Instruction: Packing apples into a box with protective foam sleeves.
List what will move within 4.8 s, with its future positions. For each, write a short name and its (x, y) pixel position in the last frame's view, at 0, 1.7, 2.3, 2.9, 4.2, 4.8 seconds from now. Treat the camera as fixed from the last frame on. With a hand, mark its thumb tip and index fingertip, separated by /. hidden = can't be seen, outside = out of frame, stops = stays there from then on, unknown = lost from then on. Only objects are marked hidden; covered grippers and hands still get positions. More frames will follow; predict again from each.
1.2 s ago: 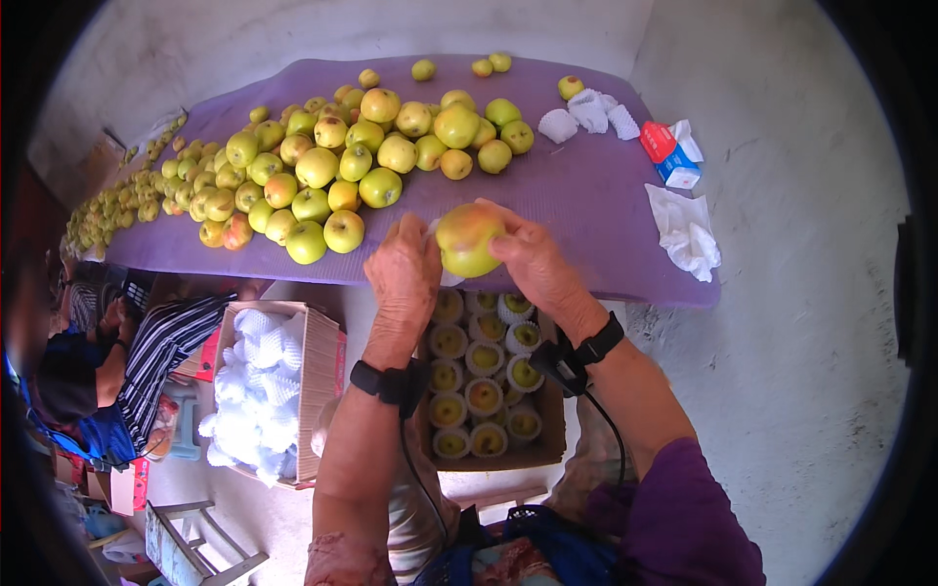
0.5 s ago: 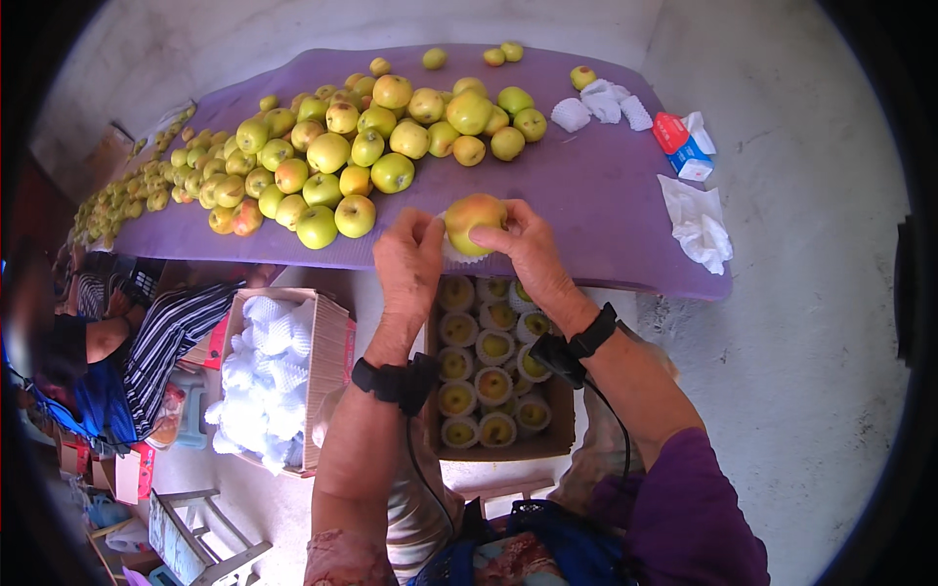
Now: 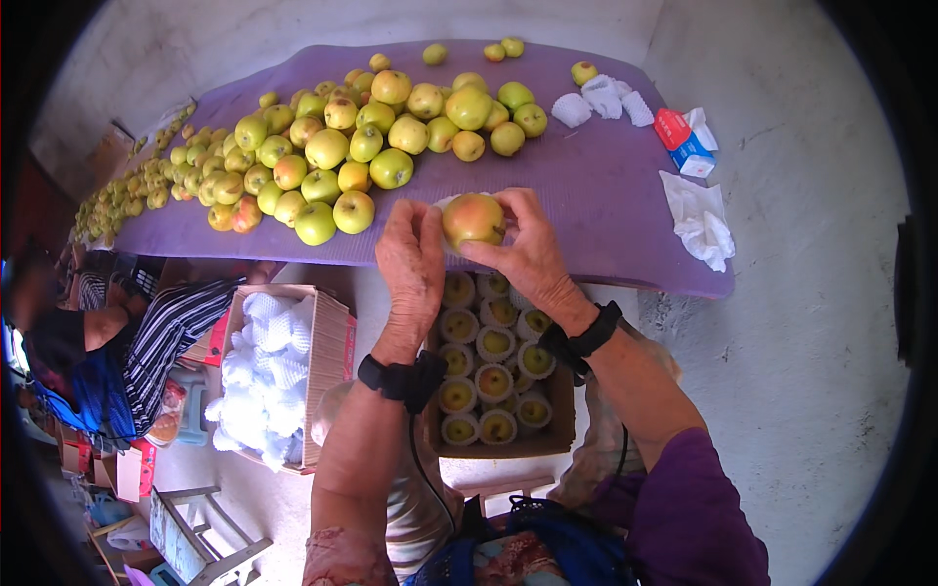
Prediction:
large yellow-green apple with red blush: (473, 221) (442, 219) (459, 231) (459, 232) (475, 218) (470, 224)
white foam net sleeve: (463, 234) (449, 219) (466, 225) (464, 226) (476, 213) (469, 217)
left hand: (433, 210)/(427, 220) (421, 207)/(425, 188) (451, 224)/(439, 205) (459, 236)/(453, 208) (435, 217)/(433, 208) (420, 223)/(422, 223)
right hand: (466, 246)/(490, 206) (487, 224)/(478, 207) (501, 223)/(493, 210) (501, 224)/(492, 202) (489, 220)/(481, 191) (477, 226)/(471, 194)

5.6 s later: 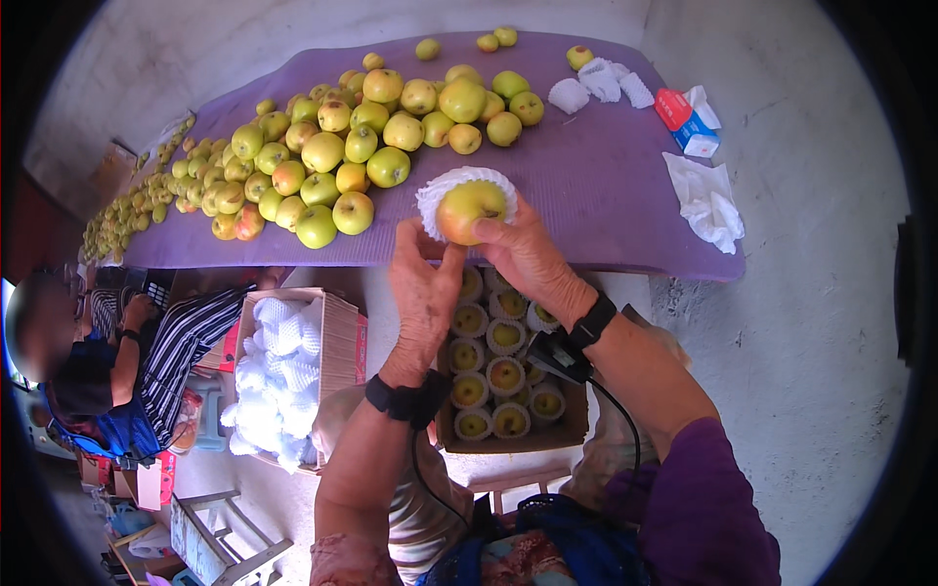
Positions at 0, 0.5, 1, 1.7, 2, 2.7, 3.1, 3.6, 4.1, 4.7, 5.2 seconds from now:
large yellow-green apple with red blush: (472, 212) (473, 221) (475, 216) (451, 228) (445, 222) (454, 253) (448, 228) (454, 232) (448, 230) (454, 239) (465, 264)
white foam net sleeve: (465, 204) (471, 209) (474, 211) (451, 227) (445, 220) (454, 253) (448, 228) (454, 229) (448, 230) (454, 238) (465, 264)
left hand: (455, 237)/(433, 229) (441, 242)/(433, 242) (443, 248)/(434, 247) (438, 217)/(434, 202) (420, 210)/(431, 203) (449, 236)/(454, 218) (433, 221)/(436, 199) (446, 224)/(434, 193) (434, 217)/(438, 199) (453, 226)/(447, 203) (471, 251)/(462, 218)
right hand: (476, 218)/(473, 178) (467, 242)/(477, 180) (467, 232)/(479, 190) (467, 247)/(467, 192) (459, 254)/(462, 208) (474, 263)/(461, 212) (485, 231)/(478, 206) (495, 221)/(488, 213) (490, 225)/(491, 188) (466, 247)/(462, 196) (478, 262)/(470, 224)

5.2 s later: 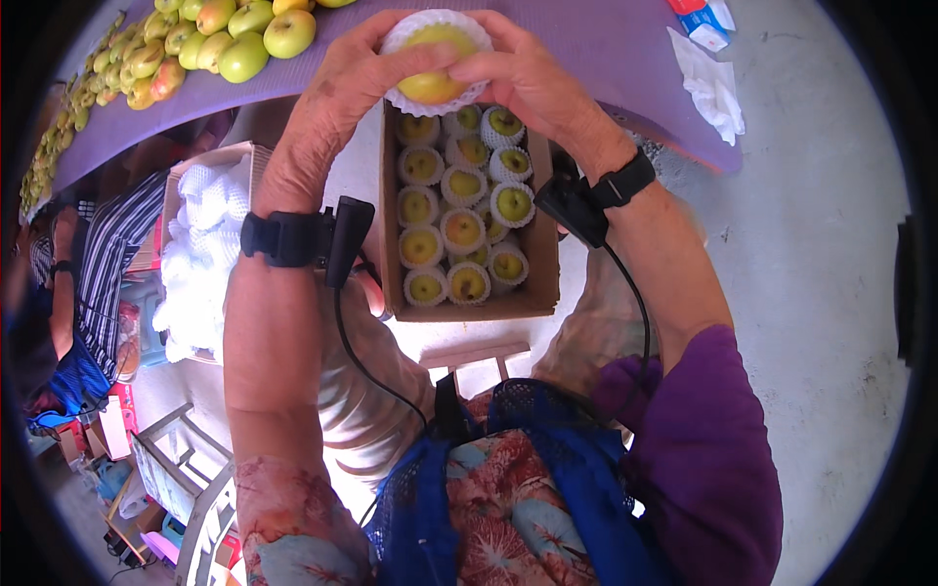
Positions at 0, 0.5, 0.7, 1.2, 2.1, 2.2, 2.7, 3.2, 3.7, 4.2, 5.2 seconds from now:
large yellow-green apple with red blush: (435, 63) (499, 236) (505, 247) stops
white foam net sleeve: (435, 63) (499, 237) (505, 248) stops
left hand: (445, 47)/(431, 23) (413, 39)/(402, 21) (406, 50)/(401, 32) (431, 118)/(415, 79) (435, 137)/(431, 95) (436, 137)/(433, 96) (432, 136)/(429, 96) (432, 145)/(423, 111) (451, 125)/(440, 95) (449, 140)/(436, 111) (436, 147)/(434, 113)
right hand: (452, 67)/(442, 31) (509, 240)/(508, 213) (507, 247)/(508, 236) (509, 242)/(512, 242) (507, 241)/(506, 240) (507, 240)/(506, 239) (508, 246)/(508, 248) (476, 266)/(468, 262) (486, 153)/(477, 137) (471, 102)/(461, 89) (494, 50)/(485, 49)

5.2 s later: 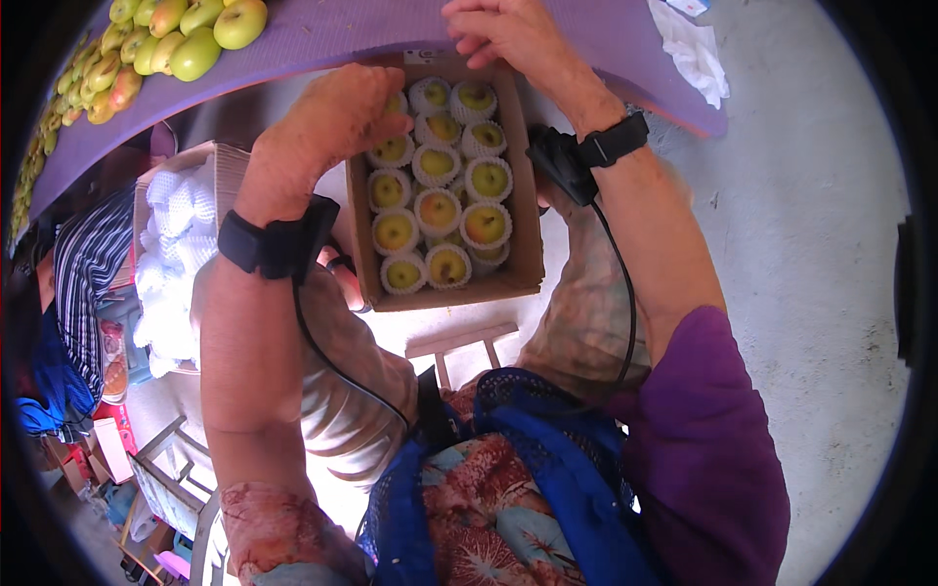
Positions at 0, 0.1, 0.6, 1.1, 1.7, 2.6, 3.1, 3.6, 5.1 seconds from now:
left hand: (400, 123)/(396, 88) (405, 118)/(400, 87) (412, 113)/(406, 86) (408, 98)/(402, 59) (417, 101)/(408, 65) (411, 117)/(395, 88) (420, 98)/(409, 68) (401, 68)/(389, 43) (413, 60)/(404, 36)
right hand: (456, 16)/(447, 17) (453, 17)/(445, 19) (446, 235)/(444, 245) (498, 277)/(500, 279) (502, 267)/(497, 264) (478, 290)/(469, 269) (468, 223)/(443, 186) (471, 75)/(457, 61) outside

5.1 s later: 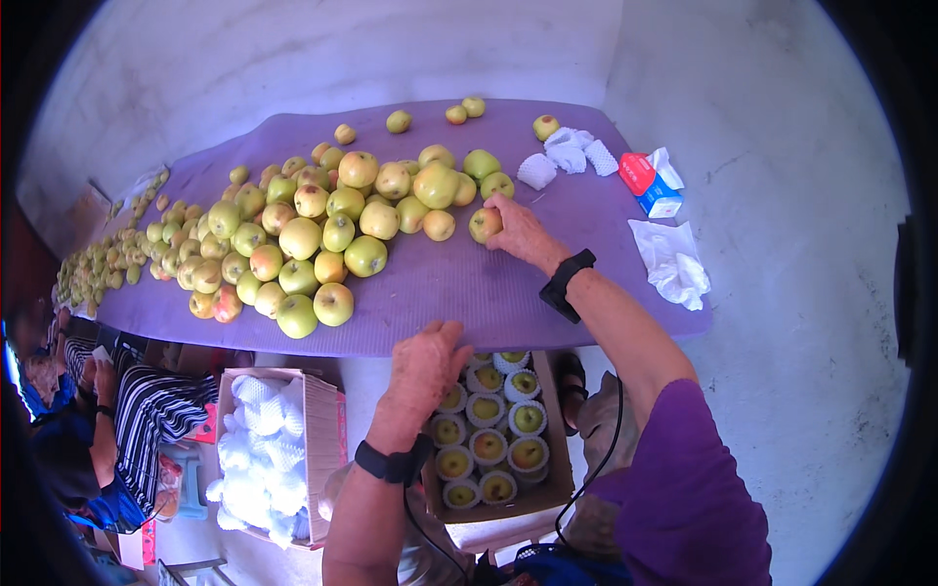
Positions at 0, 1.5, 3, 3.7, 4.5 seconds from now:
small yellow apple: (485, 224) (425, 310) (431, 314) (475, 311) (488, 327)
white foam net sleeve: (536, 171) (536, 171) (521, 275) (497, 334) (473, 290)
left hand: (467, 352)/(459, 332) (437, 309)/(416, 292) (422, 306)/(424, 290) (463, 318)/(473, 289) (494, 348)/(477, 305)
right hand: (490, 244)/(491, 210) (525, 202)/(527, 185) (529, 276)/(530, 270) (488, 296)/(492, 288) (477, 287)/(475, 283)

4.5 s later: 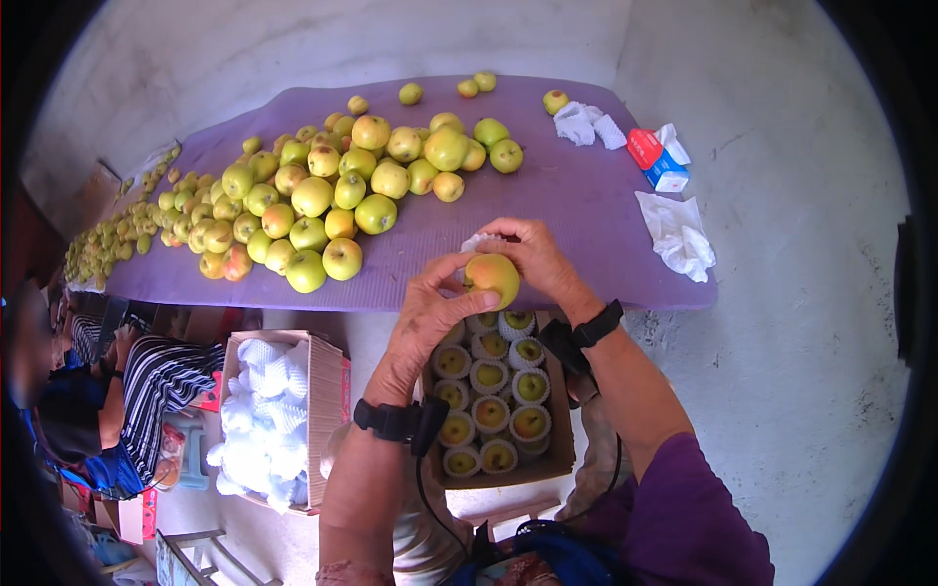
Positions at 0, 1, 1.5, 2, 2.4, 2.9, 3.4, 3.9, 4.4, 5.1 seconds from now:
small yellow apple: (491, 280) (448, 268) (438, 267) (458, 271) (462, 278) (459, 284) (458, 280) (465, 283) (535, 450) (541, 446)
white foam net sleeve: (478, 245) (455, 262) (442, 265) (455, 270) (459, 277) (460, 286) (458, 282) (465, 283) (532, 451) (539, 447)
left hand: (496, 300)/(481, 260) (471, 282)/(431, 255) (460, 274)/(416, 258) (440, 265)/(429, 255) (421, 273)/(410, 243) (458, 277)/(449, 258) (449, 269)/(447, 250) (451, 267)/(445, 249) (431, 259)/(420, 246) (465, 302)/(450, 274)
right hand: (482, 243)/(480, 241) (484, 265)/(481, 249) (463, 286)/(453, 247) (454, 276)/(458, 241) (461, 282)/(458, 248) (462, 285)/(456, 255) (461, 280)/(466, 255) (465, 287)/(464, 254) (535, 454)/(533, 430) (534, 445)/(548, 443)

